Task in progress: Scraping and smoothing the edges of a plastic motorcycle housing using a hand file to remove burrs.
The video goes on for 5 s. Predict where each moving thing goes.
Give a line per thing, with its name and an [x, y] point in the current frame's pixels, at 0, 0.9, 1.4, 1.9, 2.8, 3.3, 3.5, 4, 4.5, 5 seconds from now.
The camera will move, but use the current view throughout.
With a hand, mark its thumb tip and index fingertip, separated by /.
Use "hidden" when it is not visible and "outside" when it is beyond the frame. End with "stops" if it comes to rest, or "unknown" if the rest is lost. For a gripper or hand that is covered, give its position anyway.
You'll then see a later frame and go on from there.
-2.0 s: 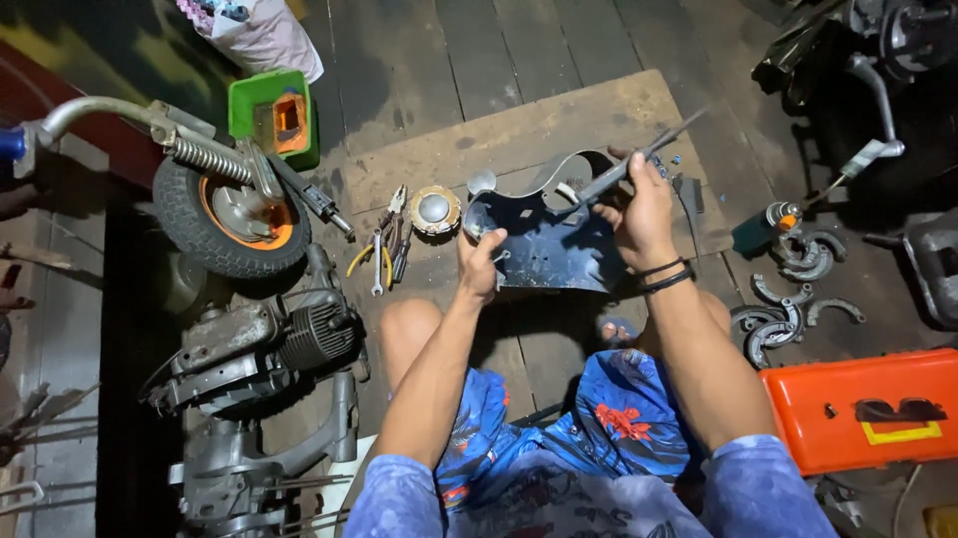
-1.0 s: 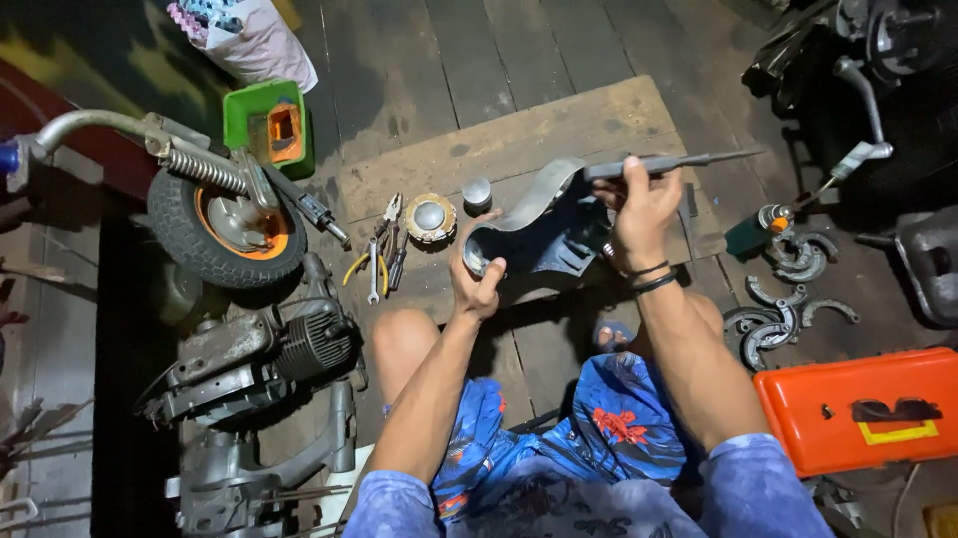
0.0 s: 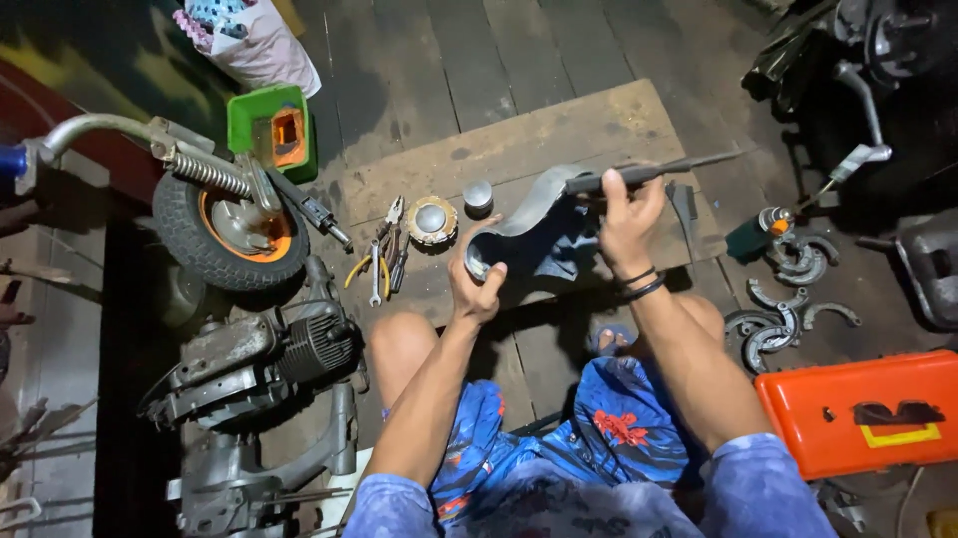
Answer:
blue-gray plastic motorcycle housing: [539, 233] [538, 234] [537, 232] [537, 233] [534, 230] [531, 233] [535, 240] [543, 225] [522, 202] [528, 189]
metal hand file: [653, 170] [654, 163] [646, 170] [637, 176] [621, 180] [594, 189] [627, 178] [666, 178] [657, 183] [621, 179]
left hand: [508, 267]/[497, 219] [509, 267]/[499, 221] [507, 266]/[499, 220] [510, 262]/[500, 217] [512, 259]/[498, 216] [510, 251]/[497, 213] [500, 238]/[488, 216] [446, 210]/[468, 207] [418, 193]/[453, 180] [473, 198]/[454, 191]
right hand: [607, 171]/[617, 169] [606, 166]/[622, 167] [597, 174]/[610, 179] [592, 183]/[599, 185] [573, 189]/[585, 188] [559, 201]/[566, 195] [598, 173]/[603, 168] [636, 158]/[636, 145] [627, 163]/[641, 141] [613, 170]/[620, 125]

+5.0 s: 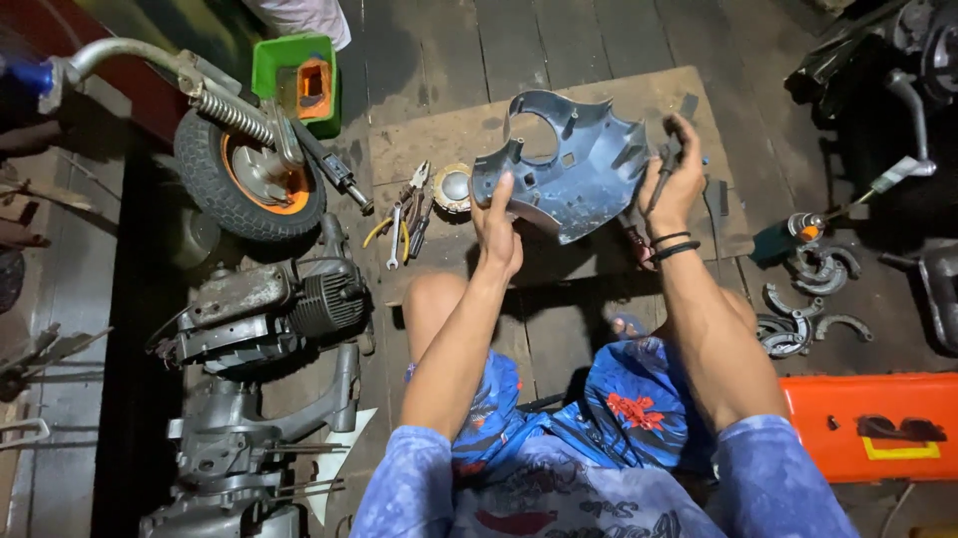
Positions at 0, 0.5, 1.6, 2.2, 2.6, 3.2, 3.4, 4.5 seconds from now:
blue-gray plastic motorcycle housing: [570, 167] [596, 177] [507, 138] [509, 130] [512, 133] [506, 136] stops
metal hand file: [666, 167] [703, 160] [661, 171] [660, 172] [669, 164] [646, 176] [643, 174] [652, 171]
left hand: [515, 169]/[495, 160] [521, 195]/[513, 156] [506, 199]/[447, 158] [510, 209]/[449, 169] stops
right hand: [659, 158]/[675, 111] [695, 138]/[727, 97] [625, 164]/[631, 165] [616, 170]/[619, 178] [630, 162]/[633, 170] [609, 171]/[611, 179] stops

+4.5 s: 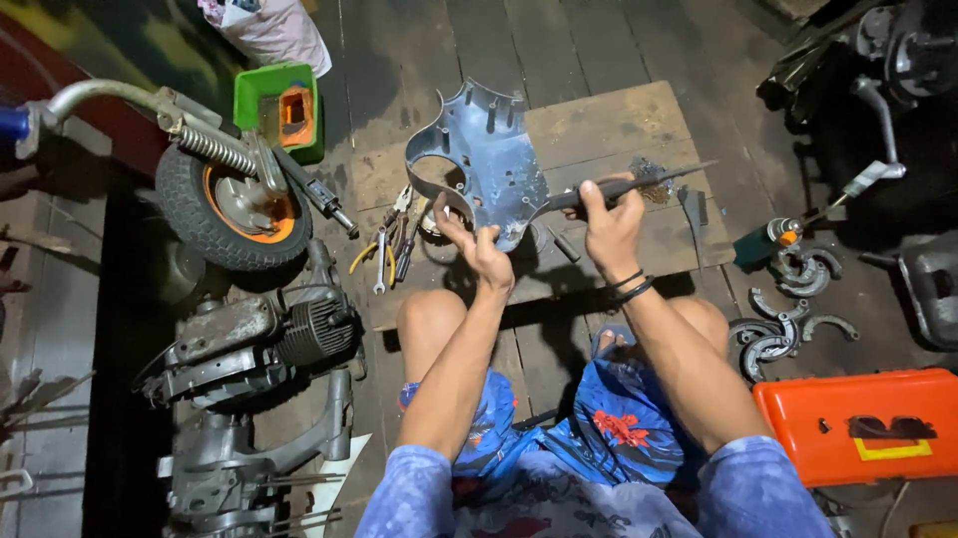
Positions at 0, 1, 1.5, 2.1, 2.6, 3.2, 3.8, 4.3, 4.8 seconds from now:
metal hand file: [627, 185] [618, 191] [621, 193] [625, 181] [614, 184] [604, 192] [598, 194] [605, 186] [606, 195]
right hand: [586, 182]/[591, 192] [572, 190]/[579, 197] [580, 188]/[590, 197] [582, 188]/[587, 194] [575, 194]/[580, 198] [569, 197]/[574, 202] stops

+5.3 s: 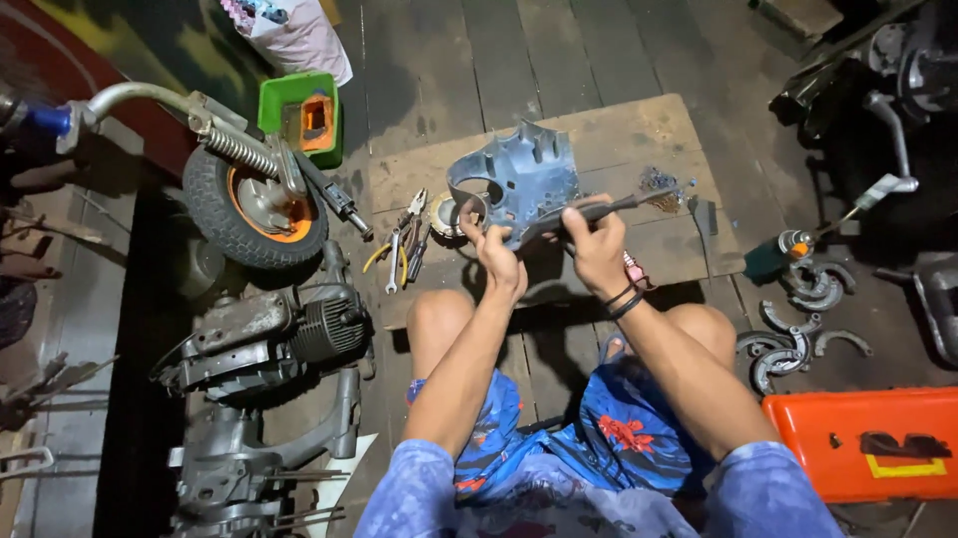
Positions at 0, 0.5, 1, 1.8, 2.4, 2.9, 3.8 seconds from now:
blue-gray plastic motorcycle housing: [519, 181] [516, 176] [510, 167] [514, 176] [556, 203] [563, 196] [602, 198]
metal hand file: [602, 209] [615, 200] [624, 188] [587, 210] [656, 199] [694, 191] [719, 209]
left hand: [509, 229]/[465, 201] [511, 232]/[464, 193] [513, 228]/[468, 185] [511, 228]/[467, 188] [501, 209]/[509, 214] [494, 213]/[509, 218] [518, 240]/[502, 194]
right hand: [556, 211]/[562, 213] [573, 204]/[579, 210] [588, 195]/[591, 200] [547, 228]/[554, 228] [630, 177]/[624, 166] [678, 168]/[672, 149] [683, 167]/[695, 161]

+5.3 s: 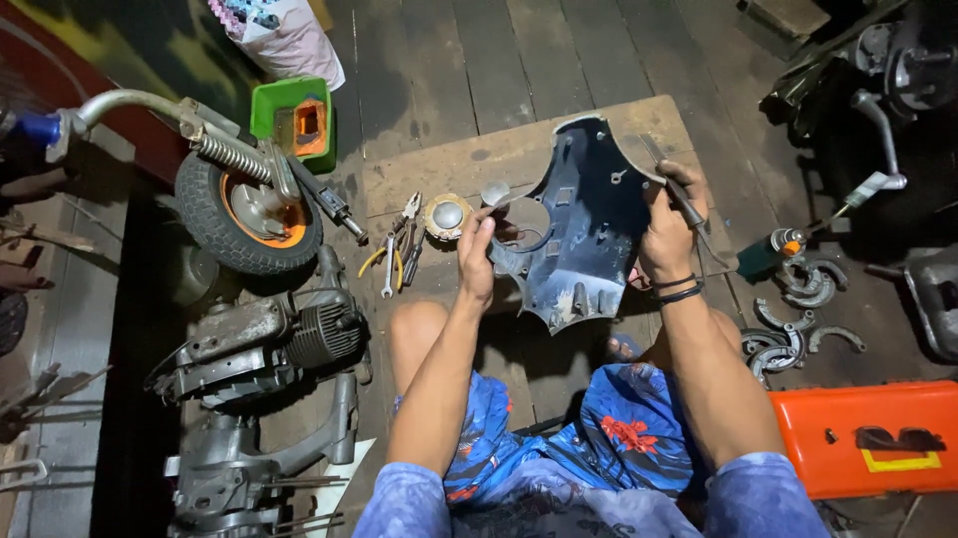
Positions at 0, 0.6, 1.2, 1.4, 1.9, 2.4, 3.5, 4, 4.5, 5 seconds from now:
blue-gray plastic motorcycle housing: [576, 224] [569, 230] [565, 236] [558, 242] [561, 281] [545, 250] [541, 239] stops
metal hand file: [683, 199] [663, 203] [652, 217] [649, 214] [642, 215] [674, 179] [653, 183] [642, 185] [644, 183] [648, 178]
left hand: [487, 221]/[495, 210] [500, 217]/[497, 205] [495, 213]/[502, 203] [492, 212]/[498, 194] [518, 271]/[522, 249] [514, 239]/[505, 217] [527, 250]/[516, 207] stops
right hand: [654, 175]/[662, 168] [626, 187]/[642, 177] [617, 193]/[628, 183] [612, 196]/[624, 188] [589, 216]/[592, 195] [656, 167]/[640, 178] [626, 177]/[613, 187] [616, 181]/[604, 191] [620, 177]/[612, 187] [624, 174]/[614, 184]

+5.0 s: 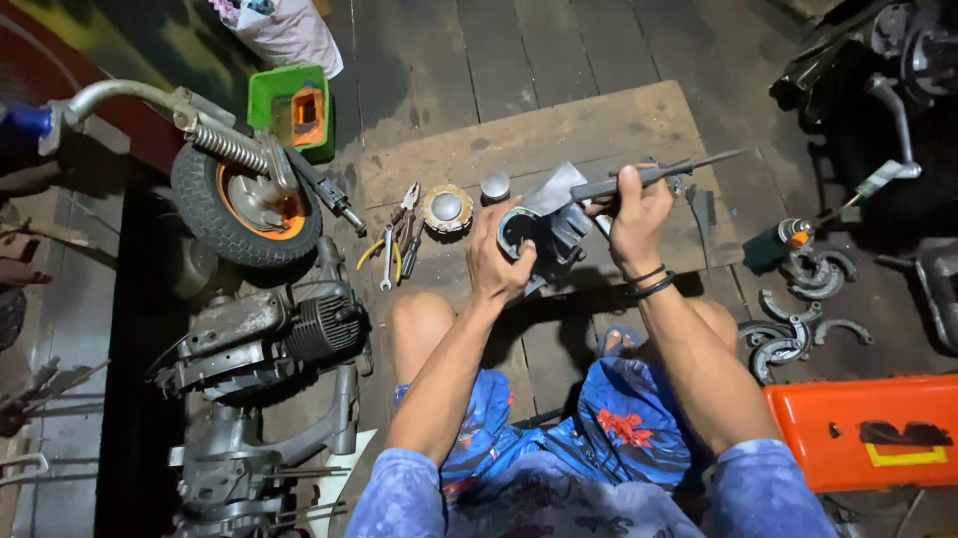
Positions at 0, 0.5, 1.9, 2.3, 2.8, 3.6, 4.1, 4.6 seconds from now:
metal hand file: [656, 173] [660, 172] [648, 180] [659, 173] [658, 175] [635, 189] [631, 182] [633, 176]
right hand: [632, 169]/[621, 179] [635, 166]/[622, 175] [610, 174]/[601, 191] [628, 167]/[619, 180] [620, 169]/[608, 180] [606, 184]/[598, 196] [610, 177]/[601, 190] [616, 170]/[611, 182]

